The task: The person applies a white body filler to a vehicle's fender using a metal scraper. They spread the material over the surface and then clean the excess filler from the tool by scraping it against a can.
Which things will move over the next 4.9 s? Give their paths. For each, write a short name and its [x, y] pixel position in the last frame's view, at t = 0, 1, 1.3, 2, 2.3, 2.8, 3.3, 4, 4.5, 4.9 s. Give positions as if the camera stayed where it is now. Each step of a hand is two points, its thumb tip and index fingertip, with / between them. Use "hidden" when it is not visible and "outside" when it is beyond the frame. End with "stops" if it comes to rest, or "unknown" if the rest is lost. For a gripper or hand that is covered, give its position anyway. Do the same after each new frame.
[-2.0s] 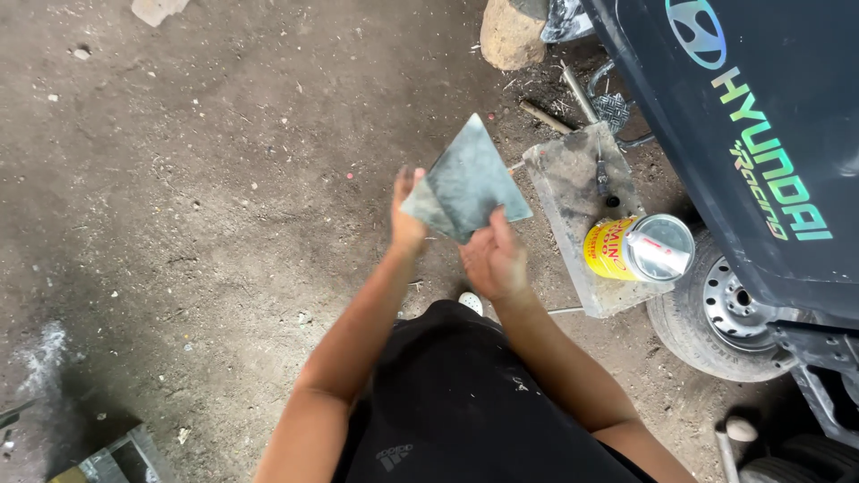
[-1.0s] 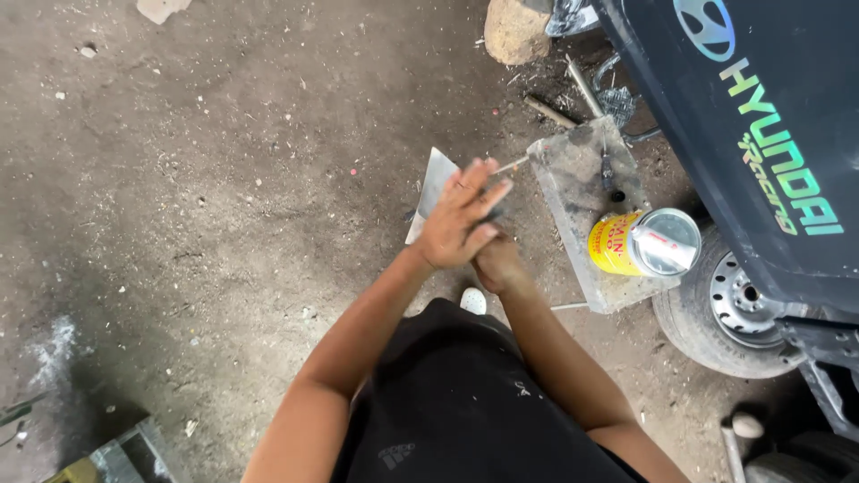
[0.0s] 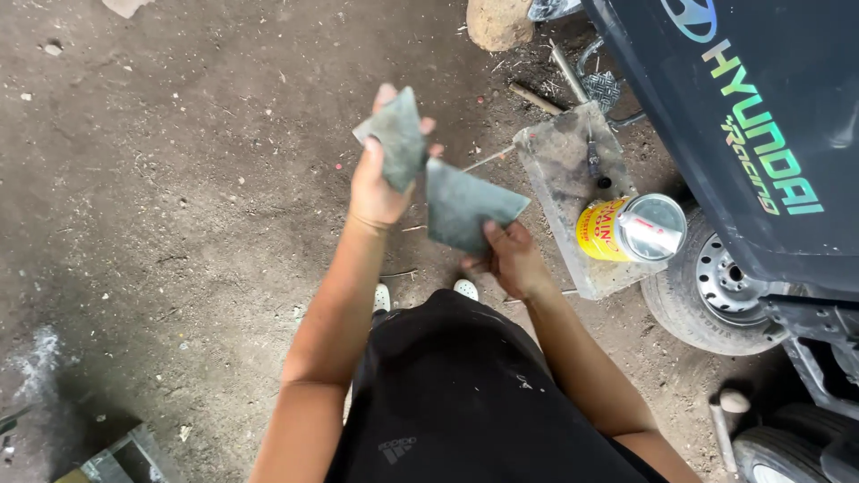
large metal scraper: [468, 208] [458, 178] [461, 191] [507, 188] [459, 229] [478, 189] [458, 171] [375, 224] [364, 247] [371, 286]
small metal scraper: [395, 137] [441, 165] [441, 169] [457, 209] [445, 184] [461, 183] [433, 190] [340, 207] hidden hidden
left hand: [371, 146]/[391, 89] [422, 166]/[444, 159] [434, 167]/[442, 149] [446, 187]/[436, 173] [439, 166]/[449, 153] [438, 159]/[468, 179] [436, 191]/[442, 185] [332, 211]/[336, 182] [296, 214]/[307, 211] [337, 249]/[341, 239]
right hand: [494, 217]/[475, 215] [451, 199]/[452, 197] [460, 198]/[457, 199] [510, 199]/[509, 191] [463, 230]/[469, 215] [469, 213]/[476, 198] [455, 192]/[463, 193] [396, 214]/[396, 194] [360, 242]/[360, 233] [356, 269]/[365, 266]

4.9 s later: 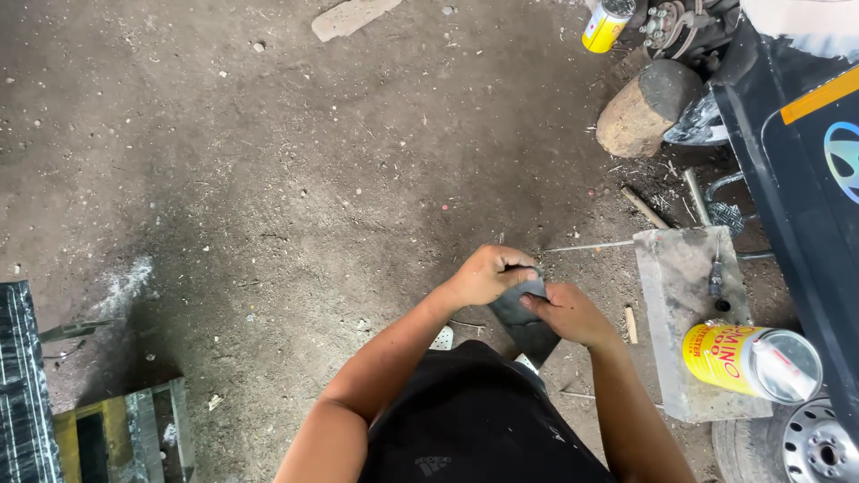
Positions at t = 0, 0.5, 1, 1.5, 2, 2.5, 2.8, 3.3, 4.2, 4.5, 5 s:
large metal scraper: [529, 322] [578, 288] [564, 201] [621, 239] [664, 239] [777, 318] [817, 321] [817, 321] [824, 325] [810, 324] [810, 357]
small metal scraper: hidden hidden [611, 220] [652, 260] [714, 264] [834, 321] outside [846, 334] outside [835, 321] outside
left hand: [533, 278]/[536, 270] [507, 260]/[497, 265] [597, 280]/[586, 252] [604, 293]/[620, 247] [683, 307]/[672, 284] [804, 294]/[794, 251] [802, 315]/[780, 307] outside/[850, 281] [813, 323]/[801, 299] [826, 331]/[796, 296] [813, 354]/[823, 337]
right hand: [523, 302]/[526, 302] [593, 281]/[584, 275] [617, 247]/[586, 245] [653, 275]/[625, 248] [714, 296]/[686, 301] [842, 351]/[819, 337] outside/[854, 341] [850, 353]/[812, 330] [853, 346]/[853, 325] [816, 343]/[801, 337] outside

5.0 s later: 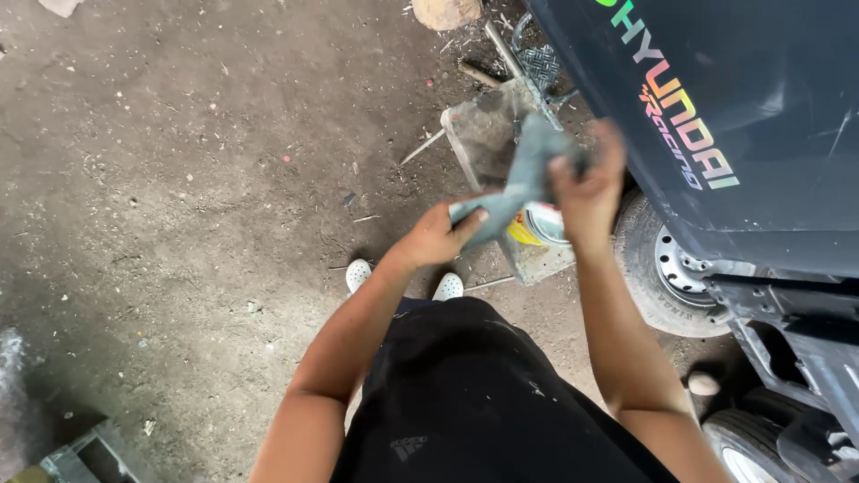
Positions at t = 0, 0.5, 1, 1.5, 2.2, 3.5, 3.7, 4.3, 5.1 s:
large metal scraper: [486, 215] [470, 176] [499, 217] [566, 196] [496, 143] hidden hidden [438, 251] [470, 233]
small metal scraper: [541, 156] [510, 216] [518, 253] [510, 241] [499, 224] [496, 305] [552, 335] [554, 306] [557, 248]
left hand: [484, 212]/[497, 189] [473, 176]/[472, 162] [500, 178]/[502, 157] [468, 191]/[466, 192] [465, 158]/[451, 134] [417, 291]/[411, 290] [406, 277]/[389, 275] [426, 250]/[426, 242] [475, 204]/[475, 199]
right hand: [554, 166]/[579, 135] [521, 216]/[515, 200] [515, 220]/[514, 216] [584, 202]/[578, 194] [513, 218]/[510, 208] [508, 303]/[506, 297] [557, 330]/[564, 318] [486, 273]/[491, 268] [556, 219]/[572, 196]

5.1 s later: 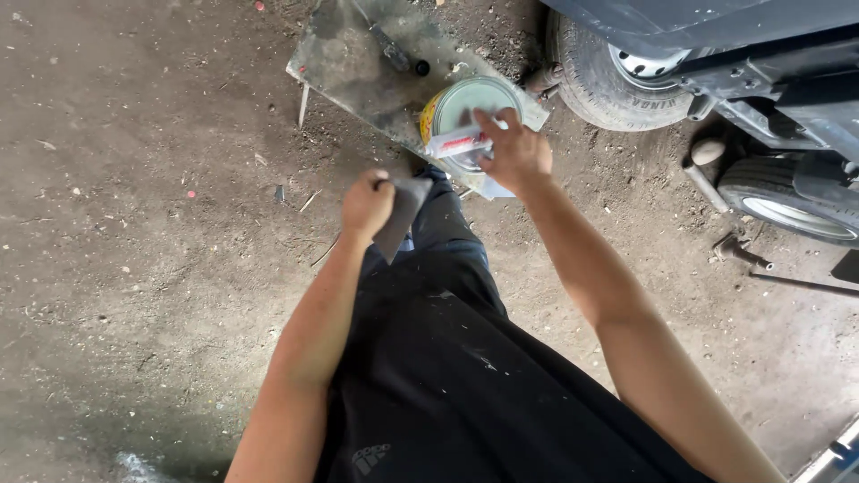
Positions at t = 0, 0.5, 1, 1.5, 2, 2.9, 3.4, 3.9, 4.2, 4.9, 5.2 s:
large metal scraper: [400, 215] [466, 216] [473, 209] [371, 141] [365, 123] [357, 136] [363, 173] [343, 150] [267, 174] outside outside
small metal scraper: [494, 185] [514, 167] [523, 163] [400, 99] [389, 94] [395, 92] [409, 53] [373, 46] [311, 64] outside outside
round metal can lid: [478, 122] [475, 128] [473, 124] [349, 81] [350, 71] [340, 59] stops
white and red hardener tube: [460, 140] [479, 111] [494, 86] [348, 54] [341, 56] [344, 51] stops
left hand: [385, 183]/[383, 173] [466, 178]/[443, 153] [459, 170]/[444, 149] [340, 117]/[339, 108] [334, 104]/[333, 105] [332, 114]/[329, 113] [345, 156]/[363, 162] [319, 108]/[350, 108] [233, 118]/[279, 125] outside outside
right hand: [477, 154]/[480, 115] [485, 139]/[500, 103] [496, 126]/[517, 94] [370, 81]/[373, 45] [362, 77]/[361, 42] [365, 76]/[367, 24] [394, 1]/[398, 13] [381, 25]/[368, 12] [321, 42]/[318, 33] outside outside

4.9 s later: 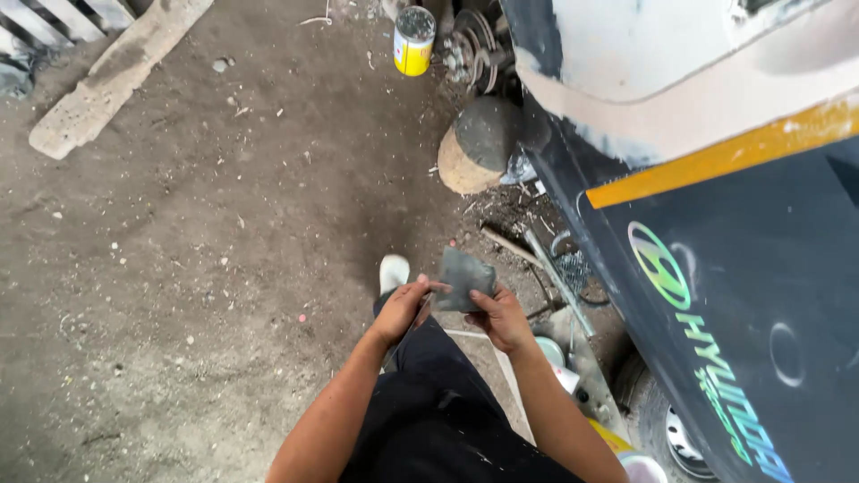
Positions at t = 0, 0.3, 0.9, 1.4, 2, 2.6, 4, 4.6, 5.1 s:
large metal scraper: [416, 315] [464, 204] outside outside outside outside outside outside outside
small metal scraper: [464, 280] [490, 168] outside outside outside outside outside outside outside
left hand: [423, 275]/[448, 290] [438, 82]/[470, 96] outside outside outside outside outside outside outside
right hand: [475, 291]/[472, 283] [504, 169]/[501, 162] outside outside outside outside outside outside outside

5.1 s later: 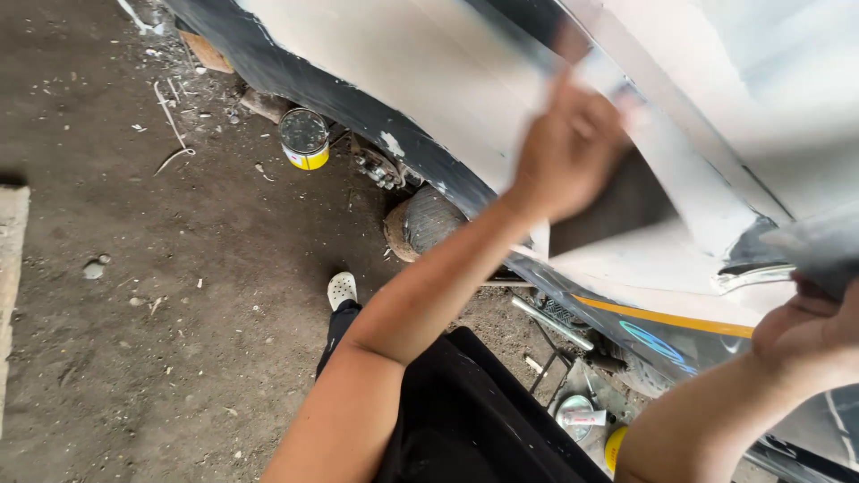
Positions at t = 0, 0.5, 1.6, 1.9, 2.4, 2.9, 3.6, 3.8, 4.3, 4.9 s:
large metal scraper: [617, 208] [600, 249] [405, 284] [396, 299] [391, 278] [393, 298] [385, 307] [397, 314] [463, 411] outside
small metal scraper: [812, 248] [799, 257] [369, 174] [366, 182] [378, 178] [366, 185] [358, 188] [360, 204] [424, 315] [473, 433]
left hand: [628, 124]/[621, 89] [645, 180]/[630, 99] [386, 228]/[399, 220] [379, 224]/[391, 219] [384, 218]/[392, 219] [376, 225]/[388, 223] [368, 230]/[380, 234] [378, 247]/[385, 254] [444, 354]/[444, 334] outside
right hand: [857, 283]/[831, 272] [836, 297]/[807, 278] unknown

